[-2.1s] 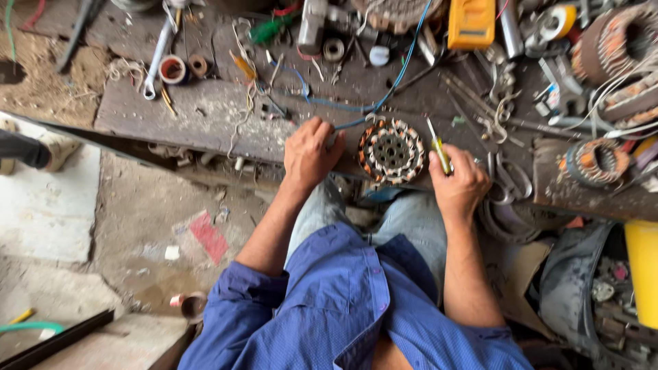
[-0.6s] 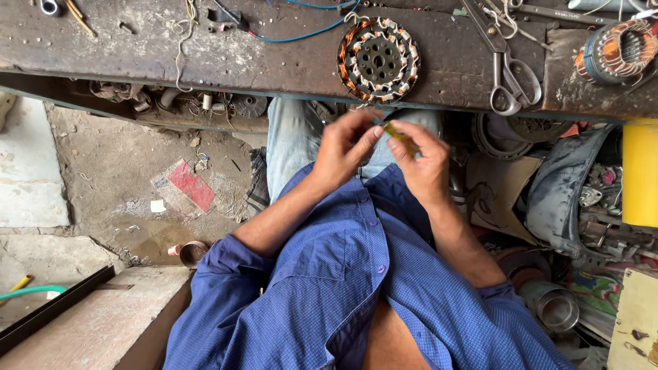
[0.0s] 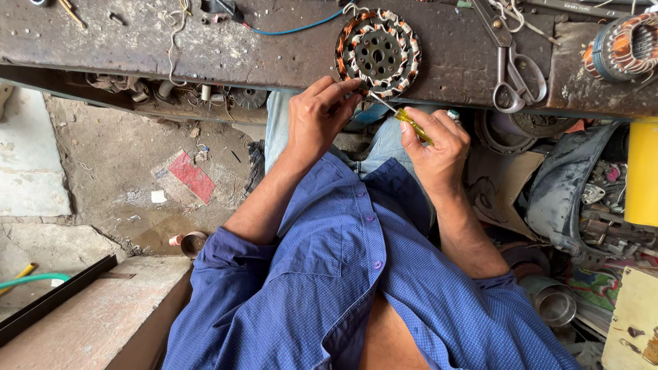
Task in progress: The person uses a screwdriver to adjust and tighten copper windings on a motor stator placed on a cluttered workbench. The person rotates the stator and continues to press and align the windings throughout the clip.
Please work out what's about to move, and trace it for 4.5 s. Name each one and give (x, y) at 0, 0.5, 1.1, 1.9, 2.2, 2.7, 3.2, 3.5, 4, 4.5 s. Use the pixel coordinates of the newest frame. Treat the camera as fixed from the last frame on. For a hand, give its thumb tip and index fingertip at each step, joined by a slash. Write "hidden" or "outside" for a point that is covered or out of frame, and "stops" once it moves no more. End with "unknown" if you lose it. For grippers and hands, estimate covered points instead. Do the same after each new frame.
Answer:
yellow-handled screwdriver: (402, 116) (407, 102) (408, 87) (402, 102) (401, 100) (400, 91) (434, 40) (418, 45) (415, 44) (418, 53)
left hand: (358, 99)/(356, 82) (357, 99)/(358, 80) (358, 100)/(359, 42) (359, 101)/(354, 35) (360, 98)/(354, 32) (357, 99)/(351, 38) (356, 91)/(351, 66) (356, 96)/(352, 90) (360, 94)/(354, 91) (351, 94)/(347, 96)
right hand: (404, 124)/(409, 109) (408, 104)/(412, 93) (412, 91)/(411, 77) (402, 109)/(407, 94) (401, 105)/(404, 94) (399, 96)/(402, 88) (435, 41)/(437, 34) (419, 48)/(425, 40) (415, 50)/(421, 42) (417, 57)/(422, 49)

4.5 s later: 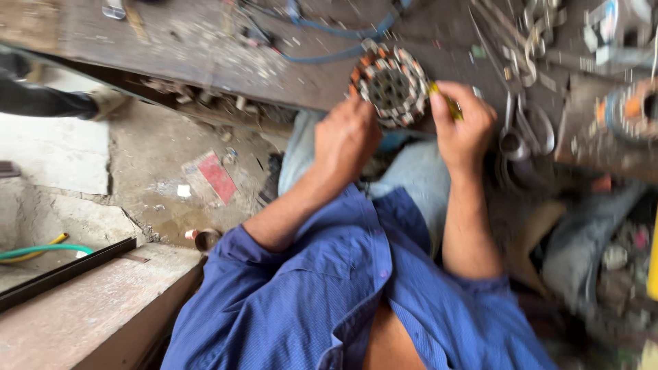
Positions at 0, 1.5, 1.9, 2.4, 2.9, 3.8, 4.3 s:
yellow-handled screwdriver: (436, 90) (442, 94) (443, 93) (451, 88) (490, 84) (414, 134) (415, 132)
left hand: (369, 119)/(365, 120) (379, 125)/(374, 120) (382, 132)/(376, 126) (374, 107)/(367, 98) (370, 64)/(346, 34) (367, 60)/(348, 46) (380, 75)/(352, 54)
right hand: (435, 94)/(441, 87) (444, 98)/(449, 89) (444, 95)/(450, 88) (454, 92)/(459, 84) (484, 90)/(508, 78) (418, 136)/(422, 132) (419, 132)/(423, 130)

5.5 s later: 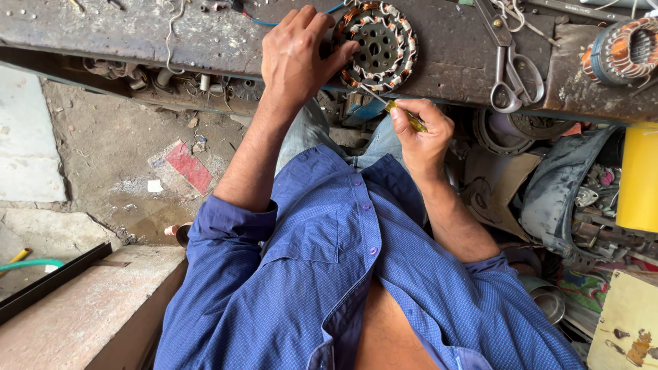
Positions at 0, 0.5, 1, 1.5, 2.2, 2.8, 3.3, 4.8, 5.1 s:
yellow-handled screwdriver: (392, 106) (389, 102) (388, 101) (388, 105) (388, 107) (391, 103) (383, 97) (378, 115) (435, 107)
flat round stator with copper windings and perforated core: (373, 47) (372, 46) (372, 46) (373, 47) (374, 47) (375, 46) (373, 47) (369, 54) (384, 57)
left hand: (354, 45)/(326, 30) (353, 45)/(329, 27) (349, 40)/(330, 29) (349, 40)/(330, 27) (350, 38)/(334, 23) (352, 39)/(334, 24) (355, 44)/(344, 15) (345, 42)/(340, 19) (348, 55)/(336, 34)
right hand: (393, 109)/(398, 102) (390, 105)/(394, 98) (389, 104)/(392, 97) (390, 107)/(393, 101) (388, 110)/(393, 102) (390, 105)/(397, 98) (381, 95)/(396, 102) (381, 120)/(387, 111) (426, 118)/(445, 102)

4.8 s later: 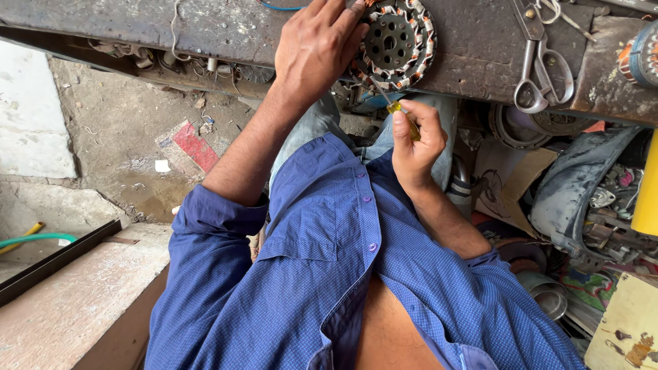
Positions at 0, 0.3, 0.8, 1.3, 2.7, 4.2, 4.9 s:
yellow-handled screwdriver: (395, 108) (456, 103) (502, 58) (486, 62) (488, 59) (494, 54) (528, 59)
flat round stator with copper windings and perforated core: (390, 42) (406, 47) (407, 64) (398, 60) (403, 59) stops
left hand: (365, 28)/(362, 2) (367, 43)/(356, 20) (376, 103)/(372, 99) (367, 97)/(358, 92) (373, 101)/(368, 91) (376, 100)/(374, 93) (375, 90)/(371, 85)
right hand: (397, 114)/(404, 104) (445, 115)/(467, 98) (492, 68)/(513, 49) (479, 73)/(496, 54) (482, 68)/(496, 52) (493, 66)/(502, 49) (510, 67)/(537, 35)

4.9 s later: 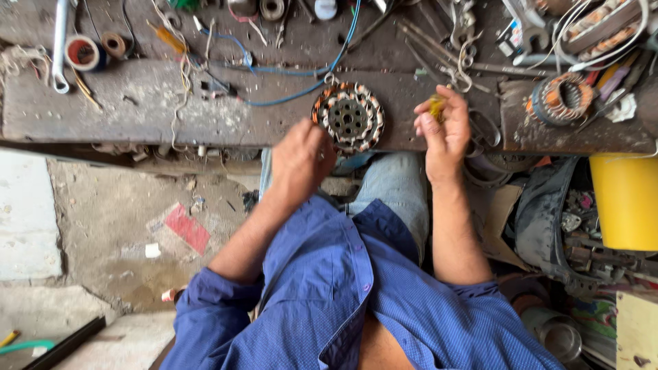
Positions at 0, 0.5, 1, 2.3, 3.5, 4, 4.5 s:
yellow-handled screwdriver: (437, 106) (356, 161) (351, 161) stops
flat round stator with copper windings and perforated core: (347, 118) (335, 114) stops
left hand: (328, 144)/(323, 141) (318, 160)/(317, 99) (316, 156)/(312, 105) stops
right hand: (426, 114)/(439, 89) (352, 165)/(353, 149) (345, 162)/(347, 148) (340, 163)/(344, 151) (341, 161)/(345, 149) (341, 159)/(345, 148) (341, 163)/(350, 162)

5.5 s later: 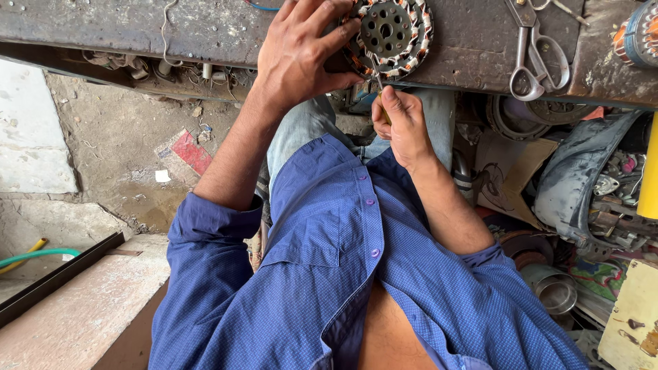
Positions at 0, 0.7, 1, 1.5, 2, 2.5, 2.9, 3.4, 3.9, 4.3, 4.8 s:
yellow-handled screwdriver: (382, 95) (389, 93) (386, 90) (402, 115) (494, 31) (492, 7) (476, 25) (474, 24) (472, 27) stops
flat round stator with copper windings and perforated core: (386, 32) (386, 33) (386, 33) (389, 35) (383, 22) (387, 23) (399, 28) (396, 27) (395, 39) stops
left hand: (349, 81)/(353, 23) (345, 80)/(353, 26) (346, 82)/(354, 25) (378, 87)/(369, 64) (365, 76)/(362, 67) (368, 75)/(370, 67) (383, 80)/(378, 72) (379, 82)/(375, 74) (371, 78)/(365, 73) (374, 86)/(370, 81) (364, 81)/(360, 73)
right hand: (391, 88)/(378, 119) (372, 97)/(390, 106) (371, 91)/(385, 94) (390, 110)/(401, 123) (483, 28)/(484, 42) (476, 3)/(475, 28) (459, 15)/(466, 37) (457, 9)/(467, 30) (457, 14)/(466, 32) stops

